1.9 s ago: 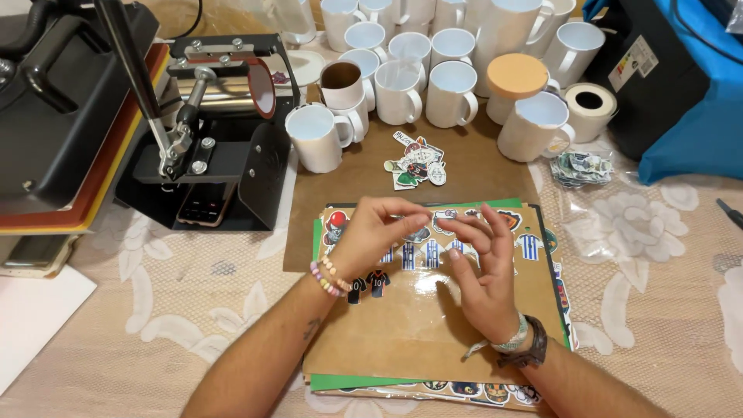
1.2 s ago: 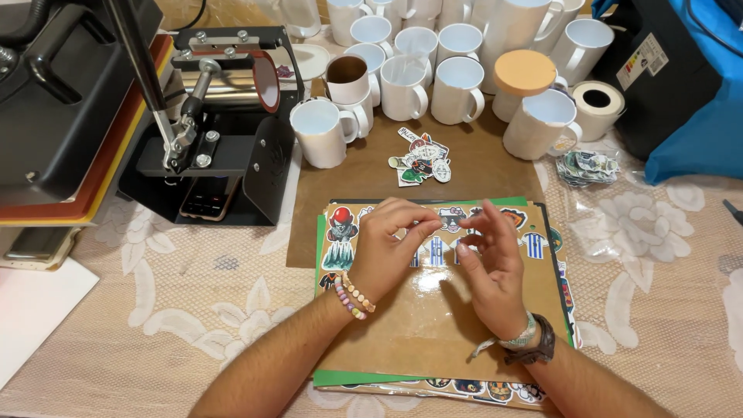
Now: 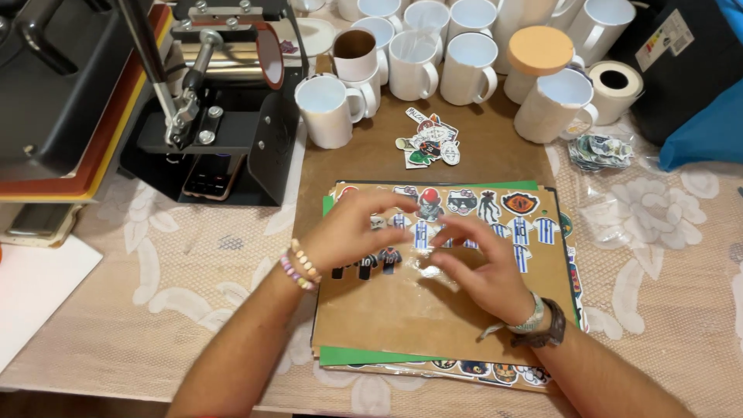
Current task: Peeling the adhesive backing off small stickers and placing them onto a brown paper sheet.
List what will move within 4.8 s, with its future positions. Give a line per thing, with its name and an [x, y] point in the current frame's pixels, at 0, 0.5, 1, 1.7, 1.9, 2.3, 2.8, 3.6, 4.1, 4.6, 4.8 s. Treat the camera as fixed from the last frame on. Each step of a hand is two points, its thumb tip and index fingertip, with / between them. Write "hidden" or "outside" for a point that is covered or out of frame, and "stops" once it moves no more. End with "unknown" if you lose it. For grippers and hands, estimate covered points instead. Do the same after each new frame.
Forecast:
small dark jersey sticker: [390, 260] [388, 263] [386, 260] [417, 259] [406, 238] [436, 182] [429, 152] stops
left hand: [408, 235]/[419, 208] [378, 277]/[374, 267] [388, 282]/[383, 241] [385, 300]/[367, 215] [382, 285]/[374, 223] [369, 255]/[370, 240] [347, 273]/[344, 262] [349, 278]/[333, 276] [340, 273]/[334, 283] [359, 314]/[361, 225] [358, 313]/[360, 224]
right hand: [430, 260]/[438, 215] [406, 264]/[391, 215] [391, 273]/[379, 233] [407, 238]/[435, 179] [407, 238]/[436, 178] [444, 185]/[471, 127] [358, 301]/[362, 226] [355, 295]/[357, 231] [365, 284]/[361, 232] [369, 268]/[369, 222] [370, 261]/[377, 212]

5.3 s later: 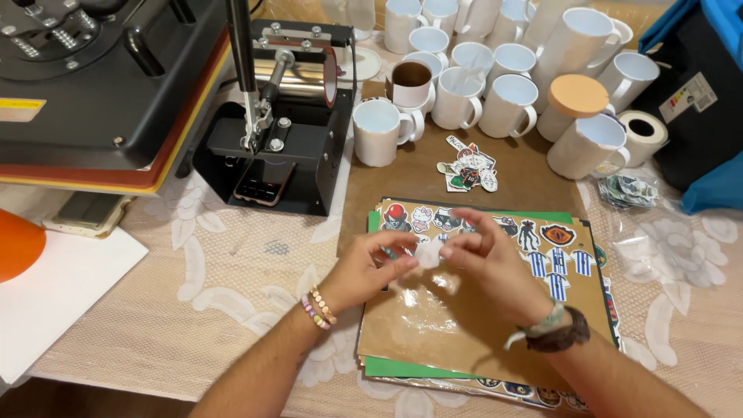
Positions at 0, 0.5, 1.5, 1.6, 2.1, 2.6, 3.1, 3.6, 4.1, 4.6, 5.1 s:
black number 10 jersey sticker: [428, 252] [420, 247] [417, 243] [418, 239] [436, 256] [468, 283] [490, 292] [488, 296] [485, 300] [501, 169] [467, 165]
left hand: [416, 261]/[418, 238] [410, 251]/[421, 245] [407, 247]/[414, 242] [409, 245]/[415, 238] [432, 262]/[431, 249] [462, 293]/[462, 275] [484, 307]/[474, 287] [482, 303]/[464, 280] [489, 297]/[469, 281] [367, 226]/[365, 217] [401, 314]/[405, 235]
right hand: [440, 255]/[455, 210] [420, 258]/[437, 244] [456, 242]/[478, 211] [471, 244]/[481, 216] [495, 271]/[494, 247] [515, 258]/[509, 258] [526, 248]/[496, 243] [502, 275]/[494, 245] [492, 286]/[504, 243] [506, 184]/[501, 162] [436, 270]/[422, 226]

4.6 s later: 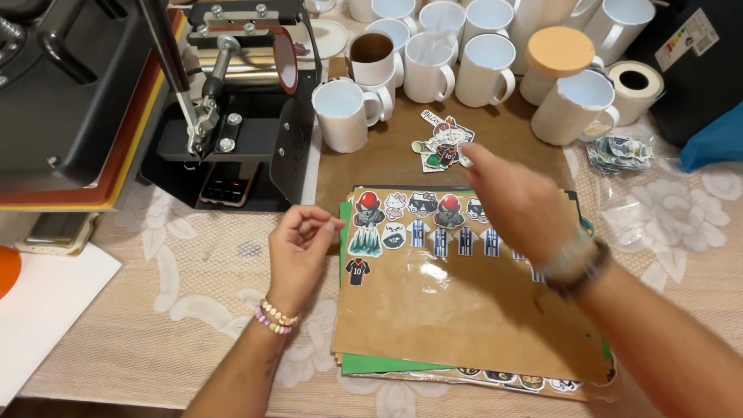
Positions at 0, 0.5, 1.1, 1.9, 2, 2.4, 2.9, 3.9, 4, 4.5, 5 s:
black number 10 jersey sticker: [463, 154] [429, 152] stops
black and orange number 10 jersey sticker: [356, 271] [356, 271] [356, 271] [356, 271] [356, 271] [356, 271] [356, 271] [359, 269] [358, 269] [357, 270] [384, 297]
left hand: [332, 225]/[328, 216] [372, 316]/[373, 231] [369, 318]/[370, 232] [362, 269]/[363, 264] [363, 270]/[364, 264] [365, 269]/[365, 264] [356, 306]/[360, 223] [359, 314]/[362, 231] [359, 313]/[362, 230] [361, 313]/[365, 225] [374, 278]/[391, 266]
right hand: [472, 168]/[463, 146] [405, 267]/[386, 223] [404, 257]/[394, 223] [401, 273]/[400, 234] [398, 278]/[391, 239] [388, 294]/[377, 255] [390, 300]/[388, 239] [360, 279]/[355, 218] [362, 271]/[354, 215] [364, 267]/[360, 218] [416, 340]/[410, 333]

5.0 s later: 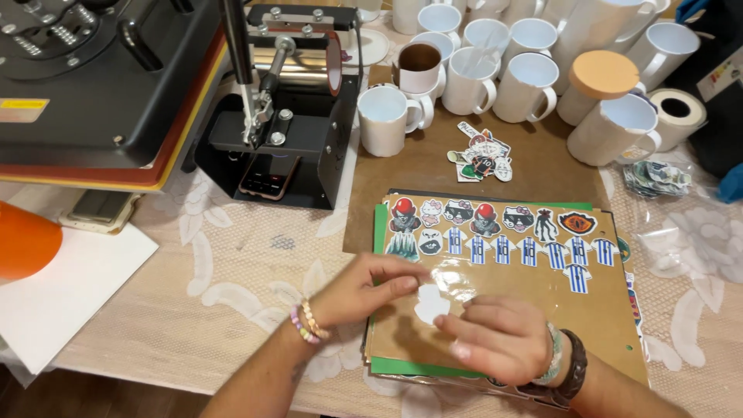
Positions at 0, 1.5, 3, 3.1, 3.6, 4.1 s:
black and orange number 10 jersey sticker: [432, 304] [481, 168] stops
left hand: [417, 286]/[432, 275] [387, 308]/[390, 251] [413, 277]/[413, 272] [413, 277]/[412, 271] [411, 274]/[409, 271] [420, 289]/[410, 244]
right hand: [463, 351]/[460, 343] [388, 272]/[373, 252] [441, 301]/[431, 257] [439, 303]/[426, 262] [433, 311]/[417, 272] [444, 302]/[441, 252]

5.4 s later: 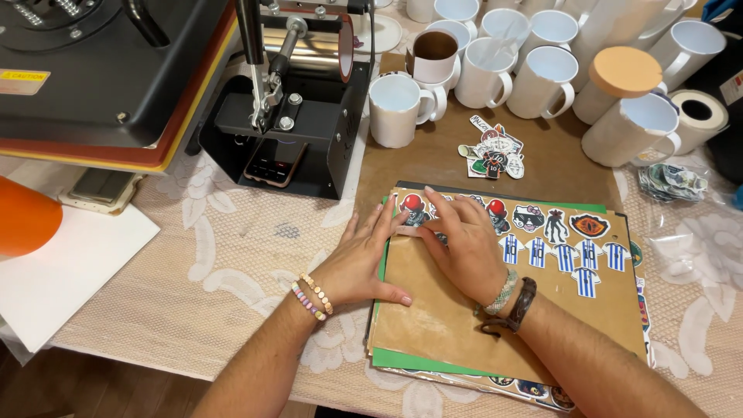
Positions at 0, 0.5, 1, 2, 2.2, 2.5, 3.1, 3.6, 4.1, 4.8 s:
teal and white ghost sticker: [407, 231] [422, 215] [412, 235] [410, 236] [410, 236] [412, 237] [409, 230] [419, 209] [505, 137] [503, 145]
left hand: [413, 311]/[390, 197] [415, 313]/[397, 198] [404, 238]/[409, 237] [404, 238]/[411, 242] [403, 237]/[411, 241] [404, 237]/[411, 243] [398, 233]/[403, 236] [414, 217]/[411, 212] [499, 140]/[504, 133] [447, 293]/[433, 200]
right hand: [424, 227]/[427, 185] [441, 213]/[459, 169] [422, 243]/[431, 210] [425, 236]/[438, 201] [427, 234]/[436, 201] [428, 232]/[435, 199] [463, 205]/[466, 172] [677, 185]/[686, 178] [686, 220]/[656, 200] [478, 280]/[467, 224]

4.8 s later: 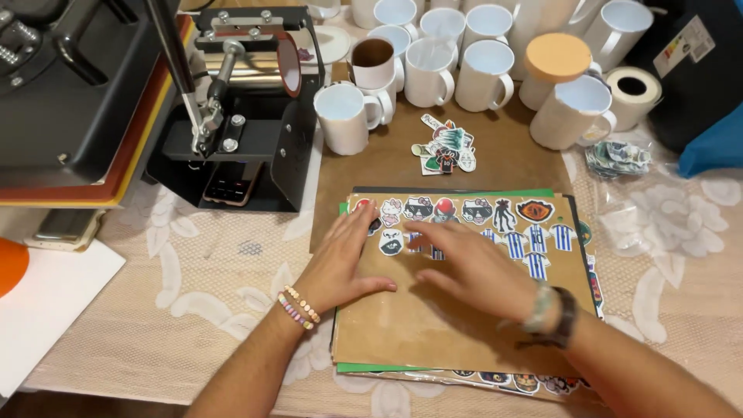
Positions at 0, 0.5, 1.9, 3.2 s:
round black and white face sticker: [391, 243] [389, 245] [389, 248] [443, 130]
left hand: [397, 291]/[374, 203] [391, 294]/[357, 199] [385, 258]/[395, 254] [445, 151]/[445, 148]
right hand: [422, 276]/[406, 224] [391, 256]/[379, 214] [393, 252]/[384, 237] [561, 207]/[556, 203]

